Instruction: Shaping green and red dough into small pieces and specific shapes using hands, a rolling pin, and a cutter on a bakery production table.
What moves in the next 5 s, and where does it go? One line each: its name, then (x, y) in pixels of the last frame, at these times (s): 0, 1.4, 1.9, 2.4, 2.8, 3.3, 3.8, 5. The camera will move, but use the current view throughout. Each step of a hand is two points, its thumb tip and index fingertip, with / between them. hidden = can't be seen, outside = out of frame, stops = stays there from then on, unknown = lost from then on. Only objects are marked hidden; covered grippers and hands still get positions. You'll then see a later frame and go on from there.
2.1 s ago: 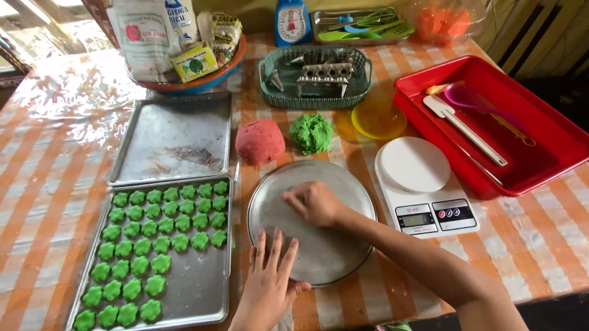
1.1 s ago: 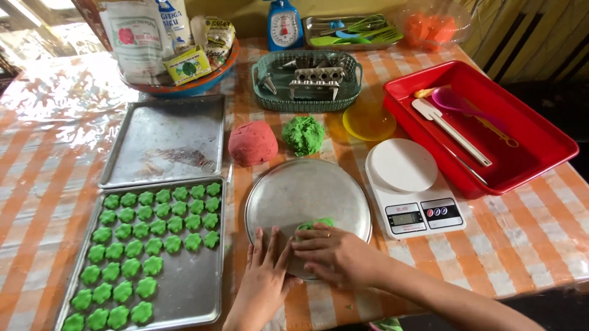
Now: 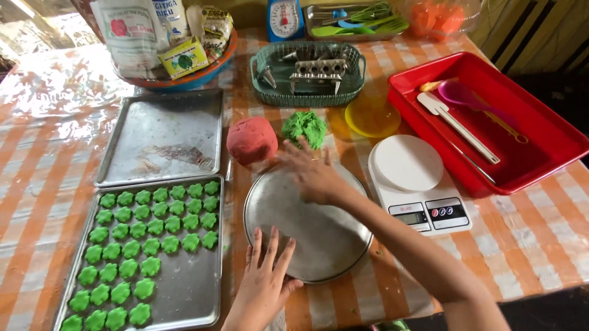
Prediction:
small piece of green dough: hidden (320, 189) (316, 209) (311, 195) (308, 184) hidden hidden hidden
right hand: (291, 177)/(275, 154) (306, 166)/(301, 147) (304, 207)/(301, 177) (264, 234)/(253, 195) (284, 162)/(282, 134) (296, 192)/(289, 163) (262, 229)/(251, 194) (255, 246)/(241, 214)

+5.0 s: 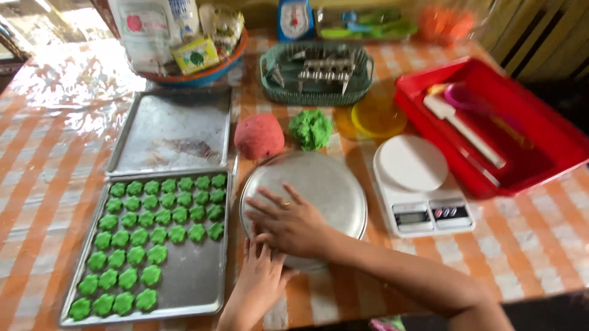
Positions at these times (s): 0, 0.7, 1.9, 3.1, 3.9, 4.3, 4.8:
steel rolling pin: (472, 161) (472, 161) (465, 94) (396, 144) (300, 196) (306, 207) (304, 189)
left hand: (296, 272)/(286, 236) (295, 273)/(289, 236) (311, 196)/(318, 168) (329, 205)/(329, 200) (305, 213)/(287, 178) (306, 231)/(291, 191) (293, 186)/(279, 180)
right hand: (258, 240)/(246, 209) (262, 199)/(256, 173) (483, 156)/(500, 143) (423, 188)/(430, 174) (336, 203)/(339, 189) (331, 209)/(328, 177) (318, 177)/(320, 170)

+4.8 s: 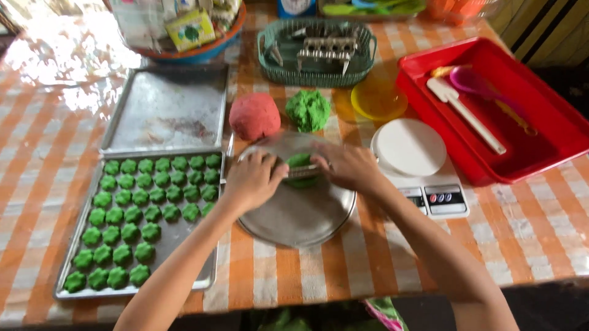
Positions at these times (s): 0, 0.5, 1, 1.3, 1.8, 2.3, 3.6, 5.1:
steel rolling pin: (299, 171) (297, 155) (299, 166) (301, 176) (304, 198) (302, 178) (299, 145) (302, 183)
left hand: (288, 168)/(275, 161) (270, 136)/(266, 149) (278, 154)/(269, 148) (282, 179)/(270, 159) (293, 229)/(277, 194) (296, 177)/(275, 155) (263, 107)/(256, 129) (280, 199)/(275, 175)
right hand: (313, 158)/(316, 152) (315, 135)/(316, 139) (318, 155)/(328, 157) (325, 175)/(323, 160) (341, 218)/(330, 189) (312, 167)/(314, 144) (324, 104)/(335, 116) (331, 174)/(335, 171)

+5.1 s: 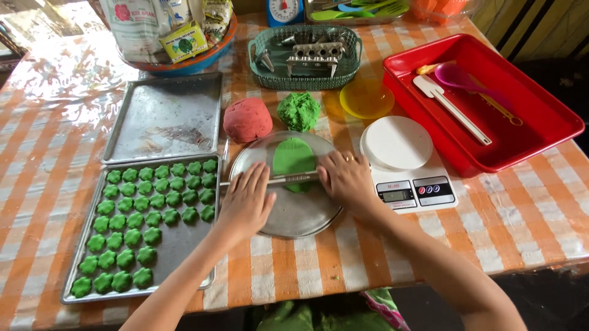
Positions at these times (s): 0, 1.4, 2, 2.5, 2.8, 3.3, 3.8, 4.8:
small piece of green dough: (294, 165) (302, 175) (280, 177) stops
steel rolling pin: (294, 178) (295, 229) (293, 210) (299, 193) (299, 189) (293, 164) (292, 152) (294, 162)
left hand: (274, 195)/(268, 173) (300, 162)/(305, 151) (278, 148)/(284, 135) (289, 186)/(271, 156) (294, 181)/(274, 150) (271, 126)/(259, 112) (258, 98)/(254, 94) (258, 112)/(259, 110)
right hand: (321, 169)/(326, 166) (325, 218)/(324, 214) (333, 207)/(327, 198) (302, 192)/(312, 156) (296, 185)/(301, 152) (287, 132)/(292, 102) (291, 101)/(296, 77) (284, 120)/(289, 109)

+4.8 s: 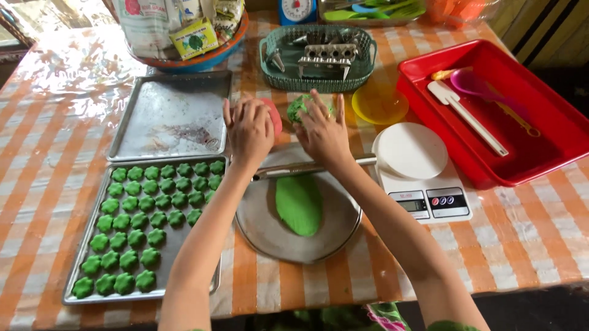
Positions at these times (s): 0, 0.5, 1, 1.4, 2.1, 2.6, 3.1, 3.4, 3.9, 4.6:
steel rolling pin: (302, 168) (302, 183) (308, 209) (309, 223) (303, 179) (298, 160) (297, 159) (299, 166) (304, 190) (306, 220)
left hand: (266, 116)/(267, 113) (278, 151)/(276, 138) (305, 215)/(290, 187) (312, 262)/(288, 210) (291, 161)/(278, 143) (270, 120)/(261, 103) (270, 112)/(267, 104) (279, 144)/(273, 127) (301, 235)/(282, 183) (296, 252)/(290, 229)
right hand: (293, 124)/(298, 114) (301, 169)/(305, 152) (323, 234)/(318, 197) (323, 256)/(321, 214) (313, 162)/(316, 150) (317, 115)/(328, 124) (316, 115)/(323, 119) (318, 140)/(323, 115) (330, 193)/(329, 169) (353, 218)/(341, 202)

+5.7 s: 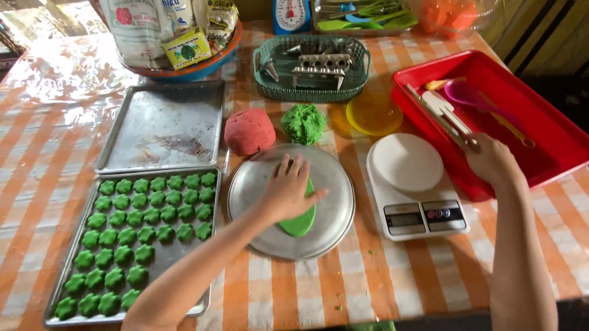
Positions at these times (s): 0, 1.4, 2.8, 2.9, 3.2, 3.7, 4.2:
steel rolling pin: (444, 120) (452, 149) hidden hidden hidden hidden hidden
metal cutter with black handle: (318, 73) (339, 59) (291, 193) (291, 192) (289, 201) (289, 208) (293, 206)
left hand: (326, 189)/(307, 157) (334, 71)/(330, 67) (291, 177)/(291, 175) (294, 175)/(288, 173) (303, 145)/(301, 139) (321, 156)/(326, 154) (311, 159)/(326, 153)
right hand: (469, 147)/(462, 140) (464, 148)/(455, 143) (394, 158)/(392, 147) (354, 186)/(346, 176) (311, 213)/(296, 208) (306, 216)/(297, 219) (322, 219)/(314, 196)

